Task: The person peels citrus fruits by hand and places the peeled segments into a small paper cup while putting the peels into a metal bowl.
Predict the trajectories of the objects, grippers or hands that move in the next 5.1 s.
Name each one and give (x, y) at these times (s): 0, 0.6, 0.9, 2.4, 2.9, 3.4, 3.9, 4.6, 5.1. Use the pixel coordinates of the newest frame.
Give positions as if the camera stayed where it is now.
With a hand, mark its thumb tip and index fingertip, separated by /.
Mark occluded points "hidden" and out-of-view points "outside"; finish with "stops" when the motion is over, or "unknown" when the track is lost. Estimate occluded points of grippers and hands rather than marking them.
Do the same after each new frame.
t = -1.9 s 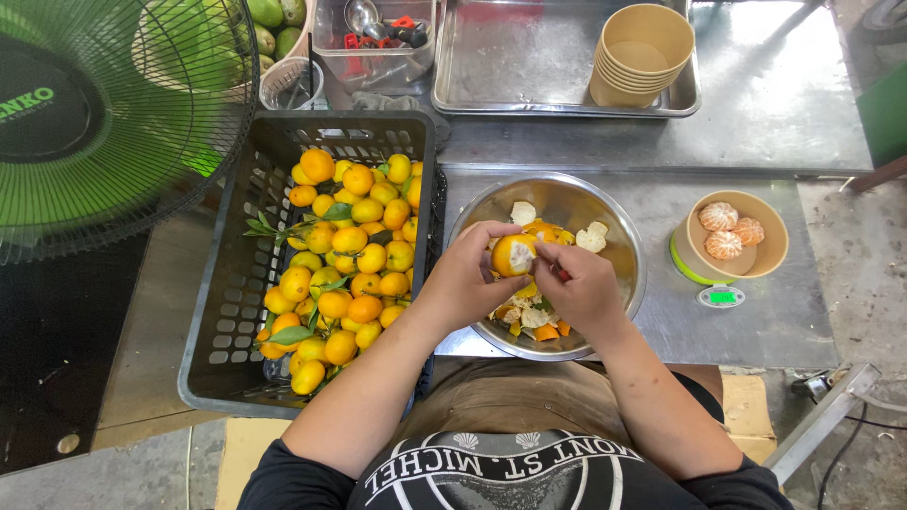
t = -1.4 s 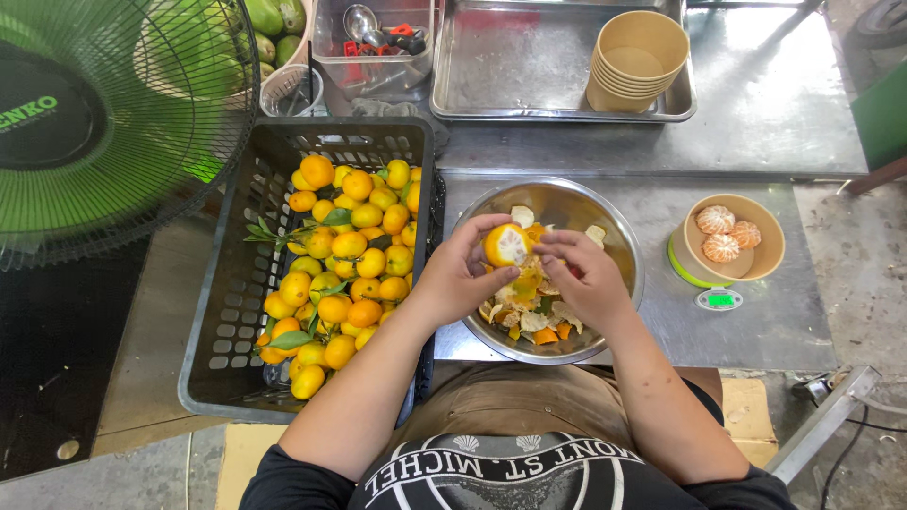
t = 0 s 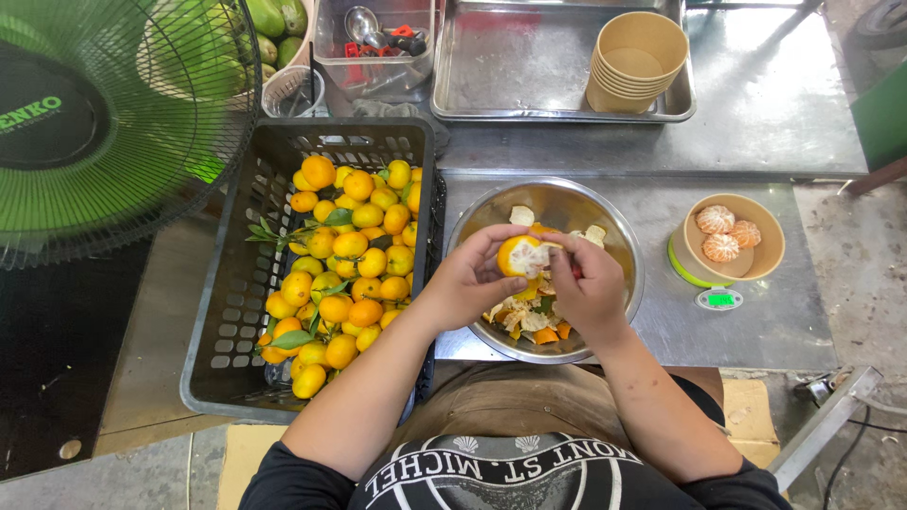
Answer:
mandarin orange: (523, 258) (499, 243) (512, 258) (505, 276) (503, 271) (498, 268) (502, 269) (502, 278) (505, 282)
small red-handled knife: (574, 268) (554, 272) (544, 274) hidden hidden (527, 285) hidden hidden (553, 285)
left hand: (524, 284)/(526, 230) (507, 264)/(505, 202) (516, 280)/(526, 234) (516, 294)/(517, 268) (485, 241)/(517, 250) (490, 242)/(512, 251) (495, 246)/(509, 250) (499, 248)/(516, 258) (509, 255)/(523, 263)
right hand: (553, 253)/(545, 243) (563, 264)/(552, 239) (546, 279)/(539, 245) (549, 291)/(535, 253) (540, 292)/(524, 248) (530, 295)/(514, 254) (524, 283)/(511, 252) (542, 272)/(529, 240) (518, 286)/(518, 256)

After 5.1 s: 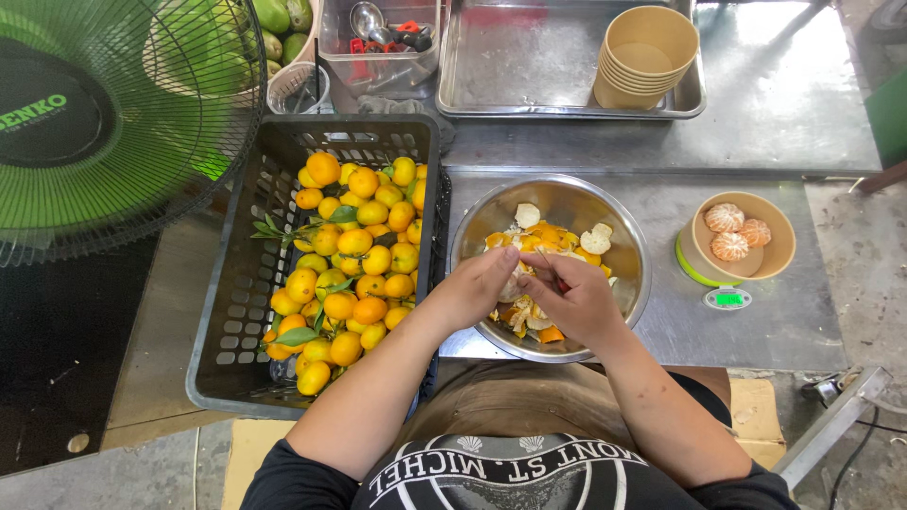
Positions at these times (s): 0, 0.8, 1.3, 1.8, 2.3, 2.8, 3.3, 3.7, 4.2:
mandarin orange: (507, 279) (531, 295) (529, 302) (528, 298) (540, 291) (543, 284) (542, 291) (545, 292) (533, 299)
small red-handled knife: (556, 282) (581, 280) (598, 273) (576, 295) (586, 273) (583, 285) (579, 278) (585, 292) (599, 274)
left hand: (511, 251)/(525, 260) (551, 288)/(532, 303) (544, 273)/(540, 299) (536, 262)/(533, 306) (541, 271)/(561, 279) (555, 271)/(577, 270) (558, 297)/(560, 267) (558, 302)/(577, 282) (547, 313)/(547, 301)
right hand: (520, 283)/(521, 253) (554, 288)/(554, 275) (581, 274)/(569, 263) (549, 300)/(538, 281) (569, 272)/(566, 242) (558, 286)/(544, 261) (556, 283)/(546, 265) (566, 293)/(550, 278) (579, 259)/(571, 250)

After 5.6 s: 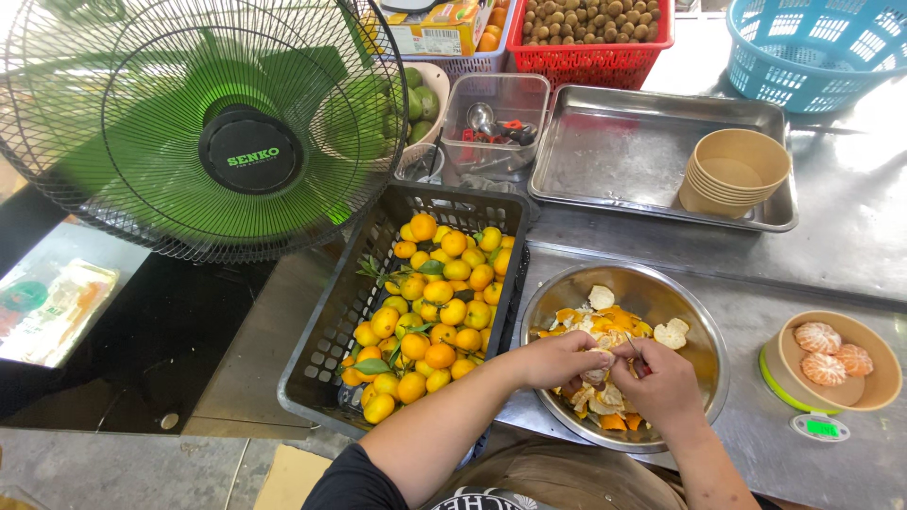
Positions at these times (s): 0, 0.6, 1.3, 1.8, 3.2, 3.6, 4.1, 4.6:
mandarin orange: (594, 367) (596, 362) (591, 356) (591, 365) (590, 371) (596, 356) (594, 314) (600, 319)
small red-handled knife: (639, 361) (637, 363) (642, 375) (667, 357) (628, 374) (654, 361) (644, 338) (626, 343)
left hand: (610, 360)/(602, 360) (608, 357)/(610, 353) (607, 366)/(610, 344) (606, 387)/(621, 364) (599, 392)/(610, 362) (601, 375)/(614, 340) (590, 332)/(603, 292) (598, 341)/(608, 296)
right hand: (614, 360)/(618, 351) (620, 352)/(613, 341) (613, 367)/(622, 350) (647, 348)/(647, 328) (609, 374)/(609, 360) (627, 349)/(627, 336) (648, 337)/(637, 323) (626, 353)/(617, 315)

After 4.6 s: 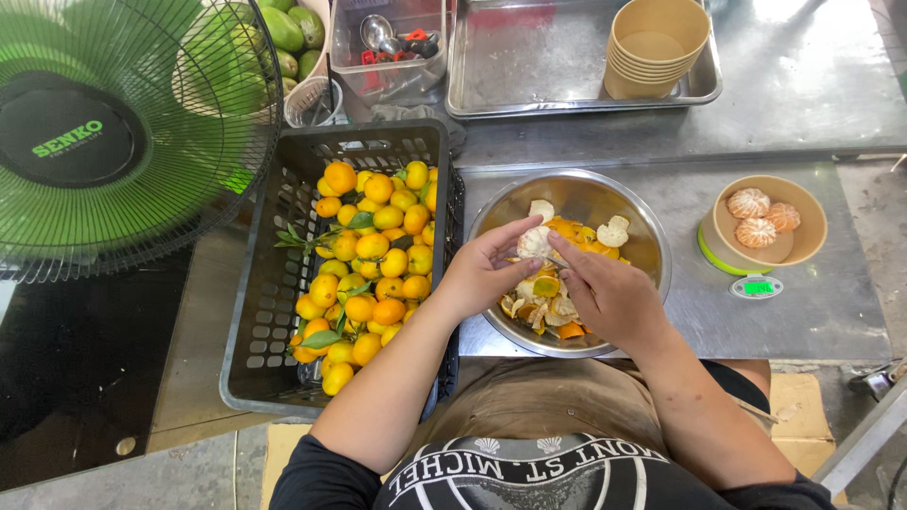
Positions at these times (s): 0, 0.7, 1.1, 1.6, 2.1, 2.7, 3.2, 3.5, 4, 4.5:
left hand: (536, 268)/(540, 219) (535, 266)/(541, 225) (533, 262)/(537, 218) (540, 266)/(543, 229) (536, 263)/(545, 227) (535, 266)/(540, 229) (532, 261)/(542, 231) (529, 259)/(543, 227) (528, 257)/(547, 240) (531, 268)/(546, 236)
right hand: (564, 275)/(549, 238) (573, 256)/(564, 229) (564, 271)/(554, 235) (556, 270)/(545, 241) (573, 255)/(566, 229) (561, 272)/(547, 243) (574, 254)/(566, 230) (577, 258)/(567, 230) (560, 273)/(546, 246) (580, 253)/(569, 227)

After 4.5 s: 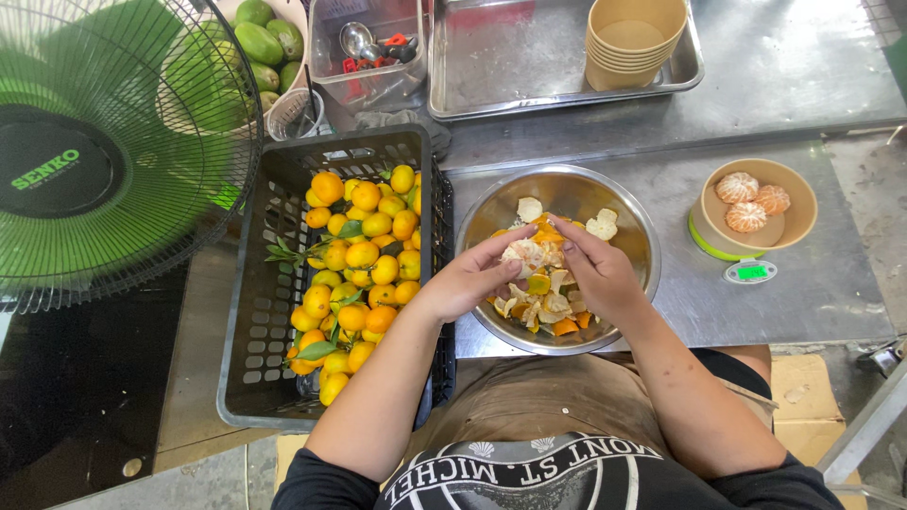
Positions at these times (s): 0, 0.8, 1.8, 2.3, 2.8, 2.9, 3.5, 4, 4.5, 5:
mandarin orange: (522, 258) (515, 242) (515, 240) (517, 240) (516, 241) (516, 240) (520, 247) (523, 248) (511, 251) (537, 251)
small red-handled knife: hidden (563, 246) (545, 253) (545, 252) (546, 251) (546, 251) (564, 253) (579, 254) (571, 265) (573, 265)
left hand: (519, 264)/(532, 230) (514, 256)/(518, 221) (518, 259)/(510, 221) (521, 260)/(513, 226) (518, 256)/(511, 224) (518, 256)/(511, 224) (510, 250)/(522, 222) (519, 263)/(522, 218) (525, 267)/(525, 228) (513, 248)/(524, 216)
right hand: (567, 246)/(555, 220) (563, 249)/(557, 251) (548, 264)/(537, 227) (545, 260)/(531, 228) (550, 254)/(540, 227) (548, 258)/(539, 227) (570, 238)/(558, 214) (559, 255)/(564, 244) (546, 271)/(545, 232) (541, 277)/(545, 237)

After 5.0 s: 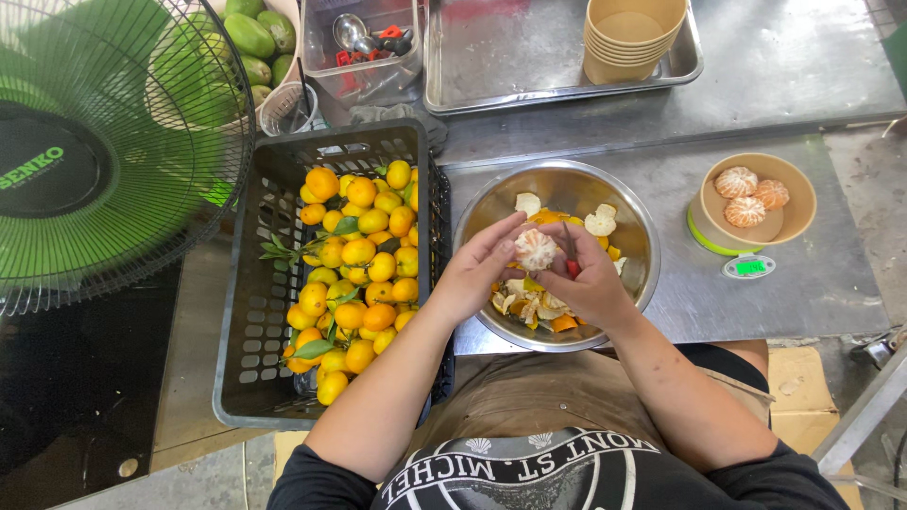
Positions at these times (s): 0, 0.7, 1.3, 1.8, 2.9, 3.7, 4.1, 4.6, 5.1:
mandarin orange: (534, 249) (527, 250) (520, 243) (518, 245) (517, 245) (522, 247) (524, 252) (515, 239) (518, 239)
small red-handled knife: (571, 264) (549, 266) (546, 261) (544, 257) (544, 253) stops
left hand: (511, 246)/(521, 214) (527, 267)/(521, 233) (519, 258)/(519, 228) (518, 261)/(513, 231) (516, 264)/(510, 235) (515, 263)/(512, 236) (517, 269)/(518, 239) (517, 262)/(512, 223) (518, 261)/(511, 227)
right hand: (538, 275)/(542, 234) (553, 275)/(539, 233) (566, 253)/(556, 216) (549, 263)/(535, 233) (547, 262)/(536, 229) (553, 259)/(538, 229) (553, 262)/(537, 232) (548, 265)/(538, 226) (551, 258)/(536, 228)

